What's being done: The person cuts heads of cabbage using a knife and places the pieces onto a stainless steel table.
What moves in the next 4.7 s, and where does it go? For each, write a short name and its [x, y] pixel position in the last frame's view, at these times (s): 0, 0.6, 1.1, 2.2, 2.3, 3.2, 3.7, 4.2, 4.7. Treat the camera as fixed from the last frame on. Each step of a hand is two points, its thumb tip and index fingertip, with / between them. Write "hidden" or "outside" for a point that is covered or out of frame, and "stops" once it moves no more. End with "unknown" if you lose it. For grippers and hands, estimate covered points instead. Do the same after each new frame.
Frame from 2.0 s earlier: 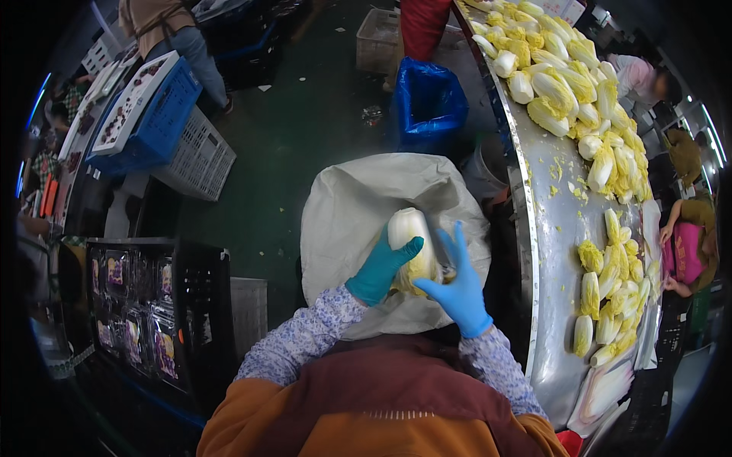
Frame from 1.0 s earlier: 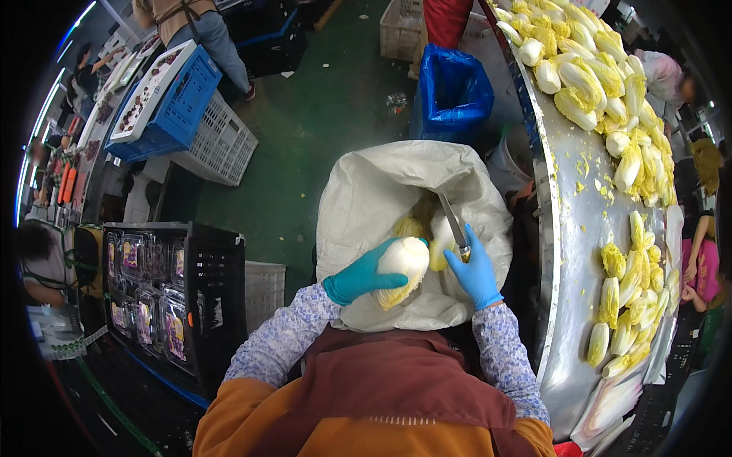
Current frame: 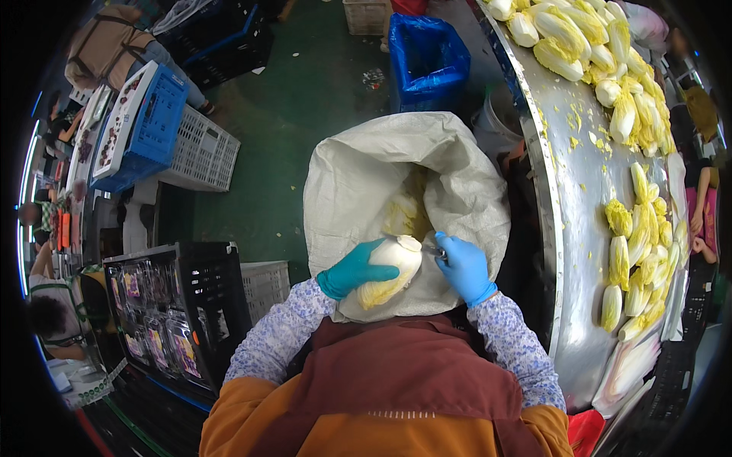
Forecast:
kitchen knife: [426, 248] [448, 199] [444, 191] [450, 190] [453, 194] [441, 200] [430, 197] [427, 218] [446, 206]
napa cabbage head: [390, 270] [414, 244] [417, 231] [394, 223] [395, 225] [409, 241] [399, 244] [402, 252] [400, 240]
left hand: [397, 276]/[408, 245] [405, 224]/[415, 222] [423, 241]/[408, 200] [372, 208]/[395, 204] [376, 208]/[398, 207] [397, 226]/[416, 219] [387, 220]/[412, 225] [396, 223]/[423, 230] [382, 219]/[415, 226]
right hand: [438, 255]/[437, 237] [428, 235]/[435, 220] [428, 236]/[438, 204] [455, 219]/[458, 195] [444, 221]/[447, 199] [431, 247]/[434, 221] [430, 233]/[431, 217] [423, 231]/[427, 203] [431, 237]/[432, 224]

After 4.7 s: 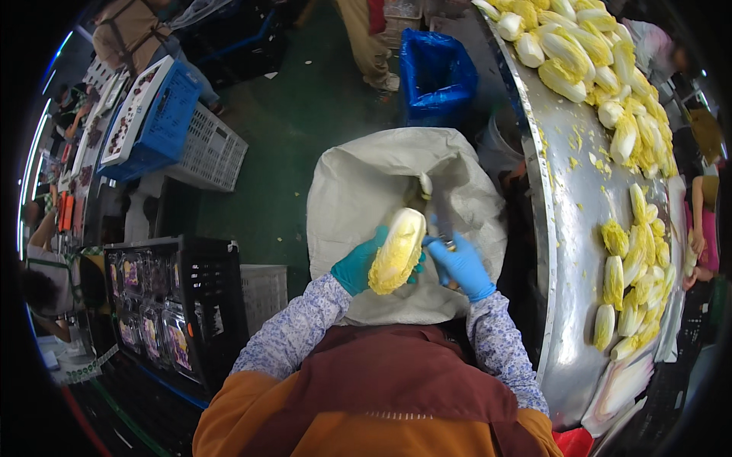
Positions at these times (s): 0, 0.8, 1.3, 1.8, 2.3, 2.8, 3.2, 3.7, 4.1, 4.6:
kitchen knife: [444, 219] [451, 207] [457, 192] [436, 248] [429, 224] [438, 214] [454, 207] [427, 217] [436, 239] [469, 225]
napa cabbage head: [397, 250] [402, 252] [405, 267] [401, 226] [411, 247] [418, 234] [401, 248] [408, 249] [380, 265] [394, 239]
left hand: [381, 228]/[413, 237] [401, 250]/[416, 232] [413, 272]/[424, 247] [396, 213]/[403, 211] [409, 250]/[421, 221] [425, 234]/[410, 204] [395, 240]/[413, 227] [418, 239]/[428, 228] [388, 282]/[420, 252] [395, 221]/[412, 216]
right hand: [427, 249]/[429, 237] [443, 237]/[445, 219] [432, 222]/[435, 212] [428, 243]/[436, 223] [420, 255]/[424, 237] [430, 246]/[433, 231] [450, 232]/[452, 224] [414, 253]/[425, 234] [431, 266]/[431, 245] [446, 248]/[439, 250]

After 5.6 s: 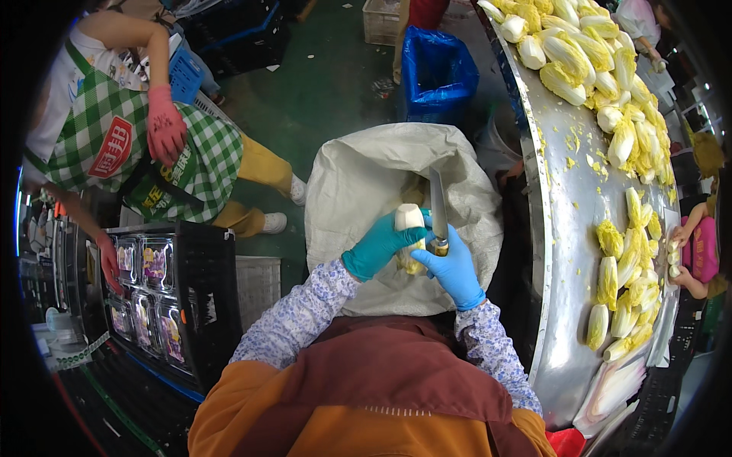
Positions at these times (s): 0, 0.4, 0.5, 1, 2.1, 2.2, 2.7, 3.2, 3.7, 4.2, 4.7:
kitchen knife: [438, 211] [421, 228] [451, 231] [468, 229] [620, 137] [625, 144] [568, 159] [422, 163] [436, 183] [441, 215] [443, 196]
napa cabbage head: [411, 236] [398, 253] [384, 257] [426, 210] hidden hidden hidden hidden hidden hidden hidden
napa cabbage head: [622, 143] [622, 143] [622, 143] [622, 143] [622, 143] [621, 139] [541, 164] [397, 210] [358, 241] [415, 248] [392, 242]
left hand: [423, 232]/[429, 215] [411, 264]/[420, 240] [401, 259]/[415, 248] [419, 179]/[436, 191] [534, 212]/[554, 205] [523, 208]/[543, 199] [518, 200]/[548, 149] [401, 214]/[409, 196] [355, 242]/[388, 229] [426, 253]/[416, 215] [370, 231]/[404, 230]
right hand: [415, 251]/[428, 223] [415, 264]/[421, 249] [438, 240]/[447, 231] [442, 236]/[465, 211] [606, 142]/[619, 157] [606, 147]/[617, 161] [569, 178]/[550, 216] [414, 205]/[424, 185] [431, 212]/[445, 188] [427, 243]/[443, 221] [436, 227]/[459, 202]

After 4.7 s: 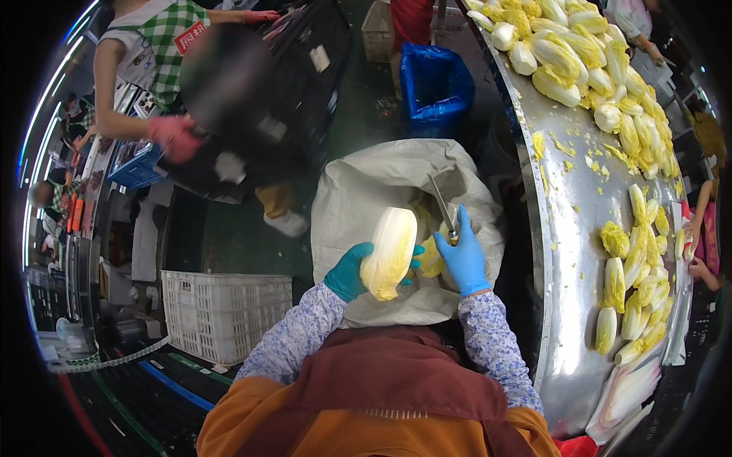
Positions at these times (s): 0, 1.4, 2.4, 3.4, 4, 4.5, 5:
kitchen knife: [443, 208] [418, 214] [419, 226] [431, 214] [438, 209] [424, 216] [433, 246]
napa cabbage head: [389, 252] [390, 239] [362, 230] [398, 254] [381, 248] [394, 253] [370, 263]
left hand: [369, 242]/[404, 242] [381, 229]/[394, 226] [377, 230]/[368, 210] [415, 275]/[413, 219] [391, 236]/[391, 218] [404, 247]/[415, 236] [388, 270]/[404, 251]
right hand: [436, 239]/[459, 212] [401, 247]/[413, 228] [409, 259]/[425, 236] [407, 258]/[419, 236] [422, 241]/[445, 217] [404, 259]/[414, 237] [423, 259]/[427, 235]

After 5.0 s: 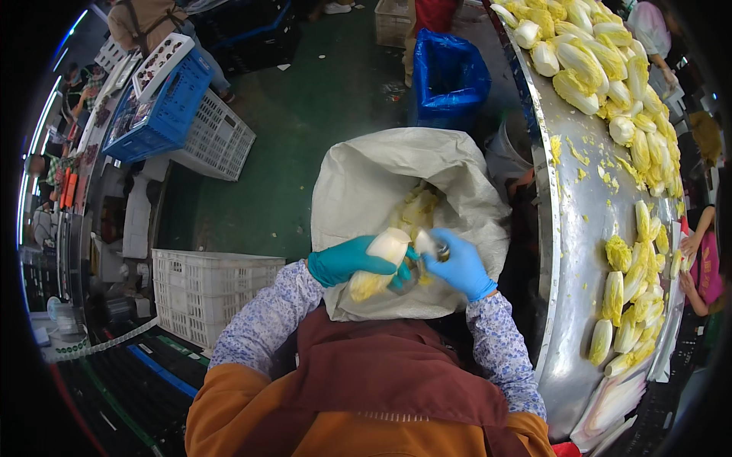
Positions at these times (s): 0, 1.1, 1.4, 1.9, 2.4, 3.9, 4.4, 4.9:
kitchen knife: [440, 244] [427, 250] [436, 221] [458, 203] [601, 249] [539, 197] [579, 141] [601, 103]
napa cabbage head: [379, 263] [377, 280] [387, 261] [412, 231] [581, 231] hidden hidden hidden
napa cabbage head: [581, 65] [581, 65] [581, 65] [581, 65] [581, 65] [581, 65] [581, 65] [577, 95]
left hand: [396, 270]/[411, 249] [379, 290]/[417, 288] [400, 272]/[422, 253] [402, 192]/[419, 200] [407, 201]/[428, 206] [387, 193]/[420, 198] [421, 263]/[424, 260] [420, 252]/[426, 247]
right hand: [429, 257]/[434, 232] [433, 266]/[434, 252] [434, 257]/[435, 259] [437, 235]/[443, 224] [598, 245]/[580, 230] [545, 238]/[533, 246] [581, 78]/[600, 60] [589, 111]/[577, 119]

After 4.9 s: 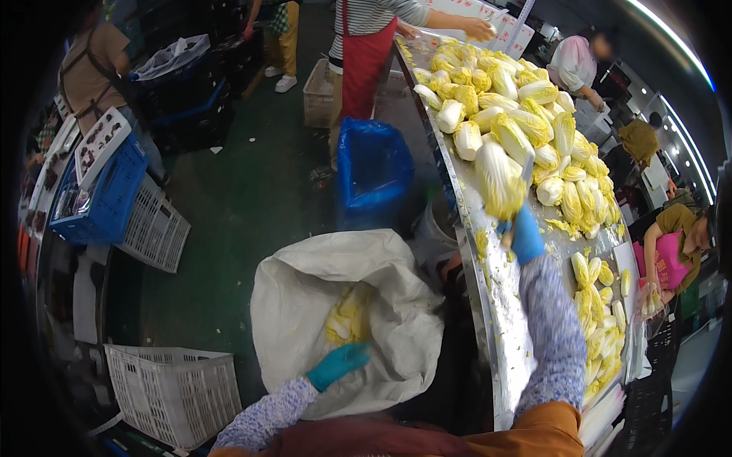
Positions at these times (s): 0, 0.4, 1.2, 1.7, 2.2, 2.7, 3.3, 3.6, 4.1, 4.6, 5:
kitchen knife: [525, 181] [400, 324] [350, 380] [345, 389] [387, 363] [387, 320] [371, 320] [377, 332] [375, 327] [369, 330] [379, 331]
napa cabbage head: [500, 178] [369, 345] [322, 395] [324, 405] [321, 404] [360, 350] [352, 349] [346, 367] [360, 351] [349, 362] [323, 360]
left hand: [361, 355]/[366, 347] [366, 338]/[374, 322] [332, 406]/[344, 366] [329, 419]/[355, 384] [327, 417]/[353, 382] [335, 338]/[348, 327] [341, 346]/[348, 330] [344, 354]/[359, 346] [334, 337]/[352, 327] [349, 353]/[360, 341] [312, 345]/[343, 341]
right hand: [513, 193]/[501, 202] [386, 359]/[394, 334] [379, 388]/[375, 373] [377, 393]/[381, 384] [394, 368]/[397, 362] [367, 355]/[381, 326] [365, 355]/[378, 326] [369, 364]/[373, 343] [363, 360]/[371, 338] [357, 370]/[369, 345] [364, 368]/[368, 343]

